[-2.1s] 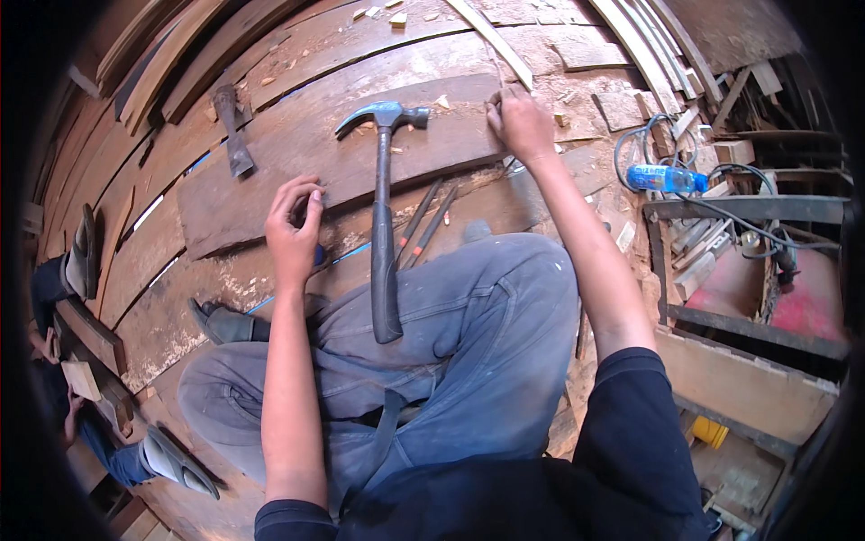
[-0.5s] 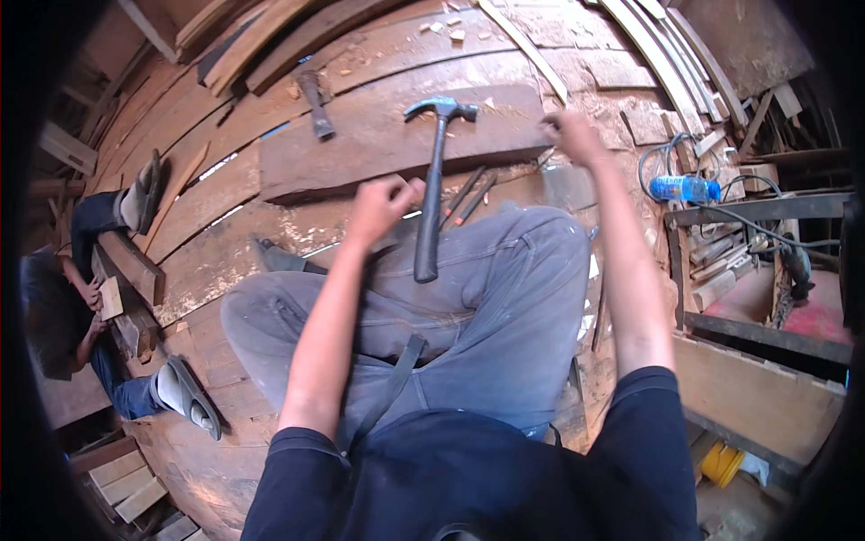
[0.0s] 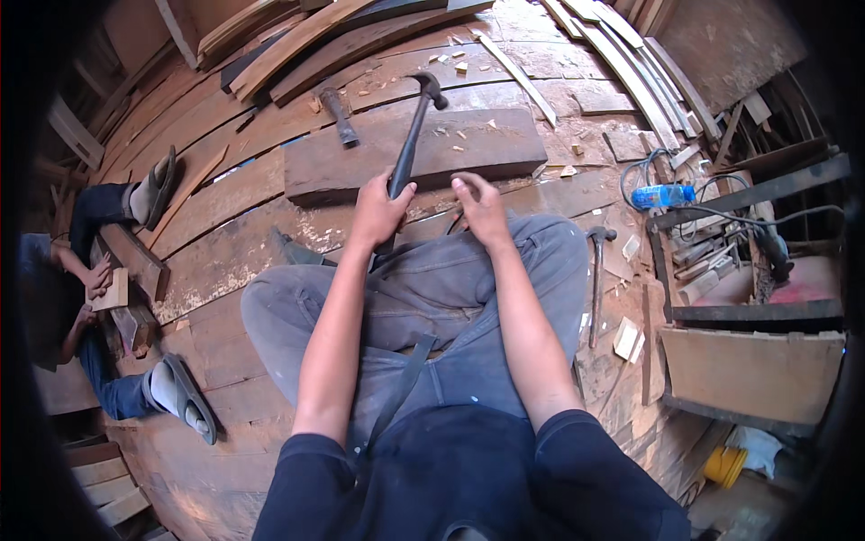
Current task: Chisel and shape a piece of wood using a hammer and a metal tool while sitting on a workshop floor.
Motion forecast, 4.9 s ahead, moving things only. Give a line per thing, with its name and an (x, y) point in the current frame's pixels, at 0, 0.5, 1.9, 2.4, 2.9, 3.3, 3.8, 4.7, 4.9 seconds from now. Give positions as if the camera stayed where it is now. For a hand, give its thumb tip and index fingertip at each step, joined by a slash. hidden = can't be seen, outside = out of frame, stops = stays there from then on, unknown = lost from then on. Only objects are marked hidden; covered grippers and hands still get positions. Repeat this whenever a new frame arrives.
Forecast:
claw hammer with black grip: (407, 156) (483, 169) (507, 160) (506, 185) (508, 186) (508, 181) (502, 186) (521, 172) (526, 161)
left hand: (414, 190)/(402, 180) (471, 238)/(463, 192) (483, 229)/(478, 192) (455, 226)/(453, 207) (450, 227)/(450, 208) unknown
right hand: (456, 183)/(457, 178) (475, 169)/(468, 183) (492, 160)/(487, 170) (519, 149)/(514, 171) (528, 157)/(526, 180) (508, 155)/(505, 180) stops

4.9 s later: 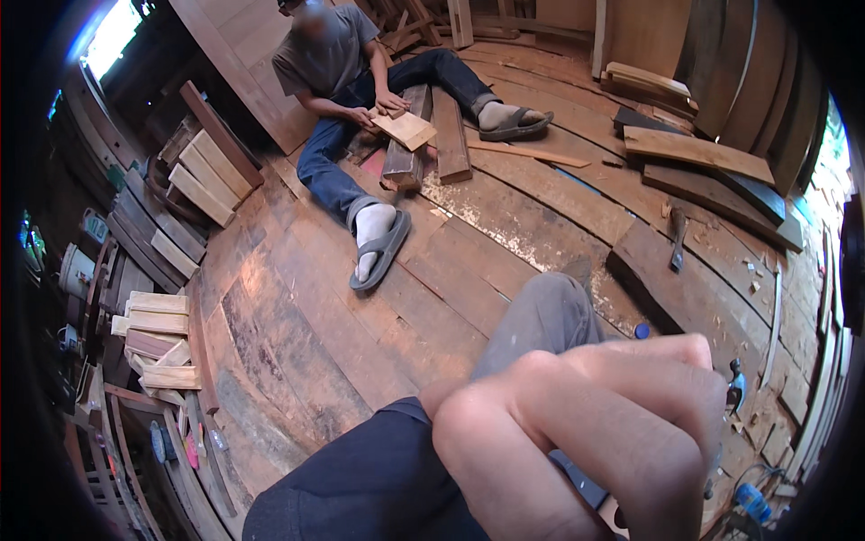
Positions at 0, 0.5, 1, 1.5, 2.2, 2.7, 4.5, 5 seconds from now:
claw hammer with black grip: (734, 388) (685, 394) (687, 392) (688, 399) (703, 419) (699, 420) (677, 353) (658, 352)
right hand: (726, 373)/(712, 387) (725, 374)/(712, 386) (726, 375)/(711, 387) (729, 380)/(714, 391) (722, 379)/(706, 393) (706, 392)/(705, 387) (690, 338)/(679, 360) (649, 362)/(661, 348)

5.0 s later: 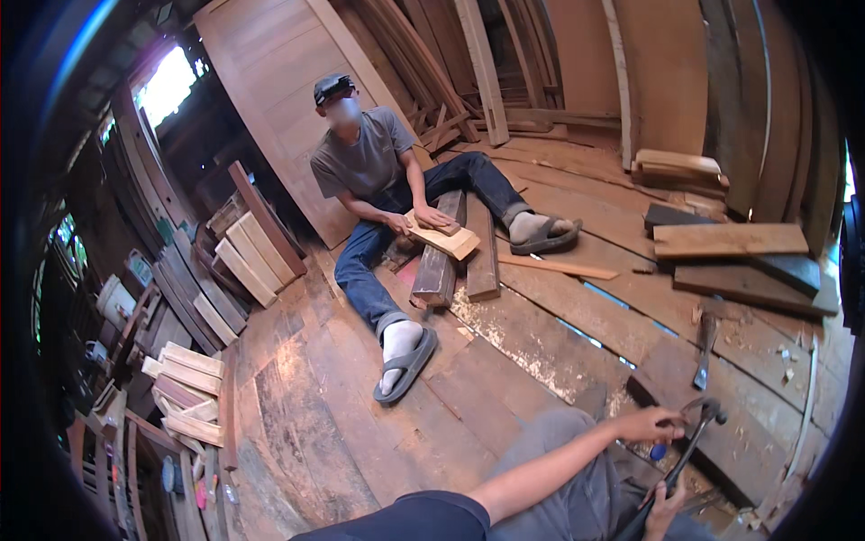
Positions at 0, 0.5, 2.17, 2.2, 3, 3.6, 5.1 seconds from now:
claw hammer with black grip: (679, 467) (681, 468) (661, 469) (660, 469) (610, 458) (637, 474) (679, 469)
left hand: (678, 433)/(680, 427) (686, 440)/(687, 424) (666, 414)/(671, 396) (665, 413)/(670, 394) (623, 403)/(630, 395) (638, 421)/(654, 400) (693, 431)/(698, 418)
right hand: (660, 484)/(677, 468) (650, 476)/(666, 462) (645, 478)/(652, 474) (647, 478)/(653, 474) (618, 465)/(633, 451) outside (669, 474)/(661, 486)

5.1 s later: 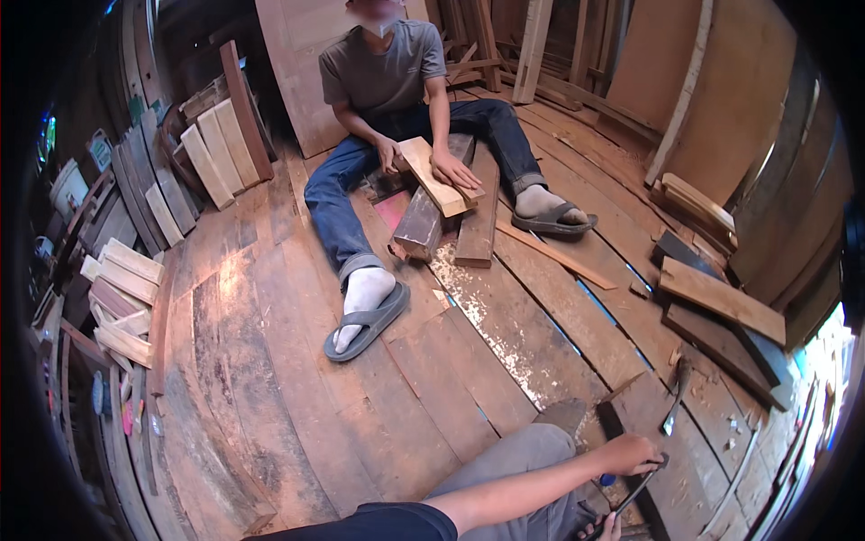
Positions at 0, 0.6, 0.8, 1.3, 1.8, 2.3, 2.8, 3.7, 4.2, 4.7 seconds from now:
claw hammer with black grip: (626, 502) (605, 509) (597, 514) (626, 524) (619, 513) (635, 512) (634, 522) stops
small pale wood block: hidden hidden hidden outside outside outside outside (688, 496) (667, 466) (657, 451)
left hand: (650, 471)/(655, 460) (642, 471)/(642, 459) (638, 450)/(639, 446) (630, 448)/(630, 444) (594, 454)/(595, 450) (582, 437)/(581, 430) (570, 434)/(572, 426) (604, 471)/(614, 469) (609, 475)/(606, 470) (613, 472)/(615, 466)
right hand: (621, 508)/(610, 516) (613, 516)/(603, 509) (617, 517)/(608, 506) (629, 532)/(627, 519) (628, 539)/(617, 520) outside/(630, 519) outside (684, 498)/(696, 489) (670, 475)/(683, 459) (663, 460)/(674, 450)

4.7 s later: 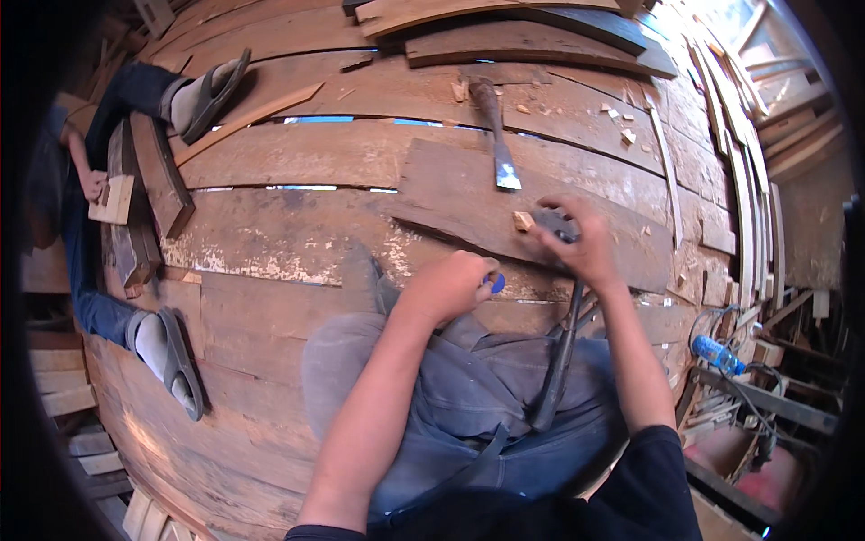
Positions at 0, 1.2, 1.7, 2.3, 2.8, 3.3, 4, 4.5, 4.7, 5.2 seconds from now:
wide chisel with wooden handle: (496, 131) (683, 295) (657, 265) (662, 279) (643, 278) (654, 285) (652, 279) (653, 268) (647, 266) (632, 256)
left hand: (487, 285)/(486, 273) (506, 238)/(510, 205) (517, 231)/(524, 208) (521, 230)/(527, 209) (505, 187)/(519, 155) (499, 210)/(512, 186) (501, 207)/(508, 187) (633, 280)/(664, 222) (609, 260)/(635, 201) (592, 257)/(609, 184)
right hand: (541, 227)/(547, 204) (658, 237)/(651, 242) (610, 227)/(611, 234) (635, 239)/(633, 239) (607, 235)/(612, 238) (632, 254)/(638, 249) (618, 246)/(627, 246) (593, 233)/(604, 208) (597, 258)/(620, 228) (543, 332)/(568, 313)

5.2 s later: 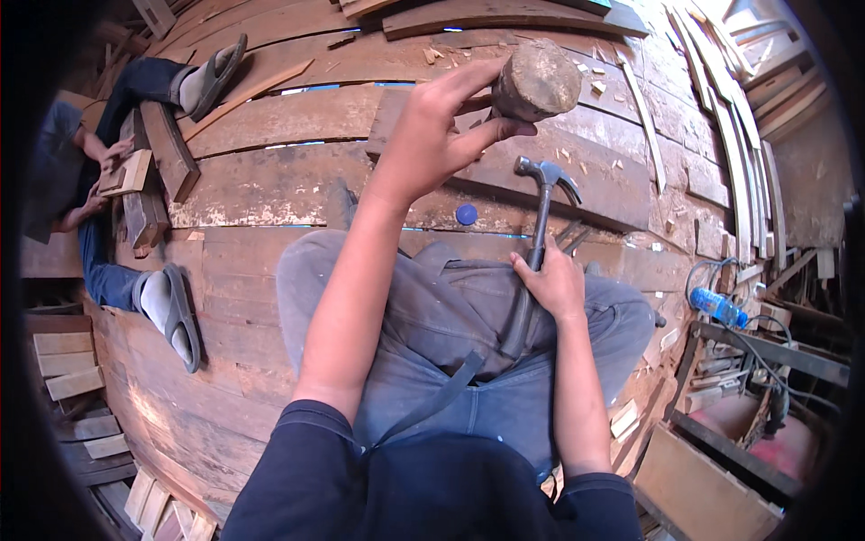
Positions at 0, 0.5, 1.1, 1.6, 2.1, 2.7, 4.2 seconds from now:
wide chisel with wooden handle: (520, 92) (528, 104) (544, 117) (543, 117) (548, 121) (550, 117) (556, 159)
left hand: (514, 130)/(514, 65) (519, 137)/(519, 79) (521, 147)/(526, 89) (525, 148)/(530, 89) (521, 147)/(532, 88) (524, 144)/(536, 84) (575, 197)/(587, 130)
right hand: (515, 258)/(541, 241) (518, 257)/(541, 238) (517, 255)/(541, 238) (516, 255)/(540, 239) (515, 253)/(539, 239) (516, 250)/(539, 239) (535, 249)/(551, 231)

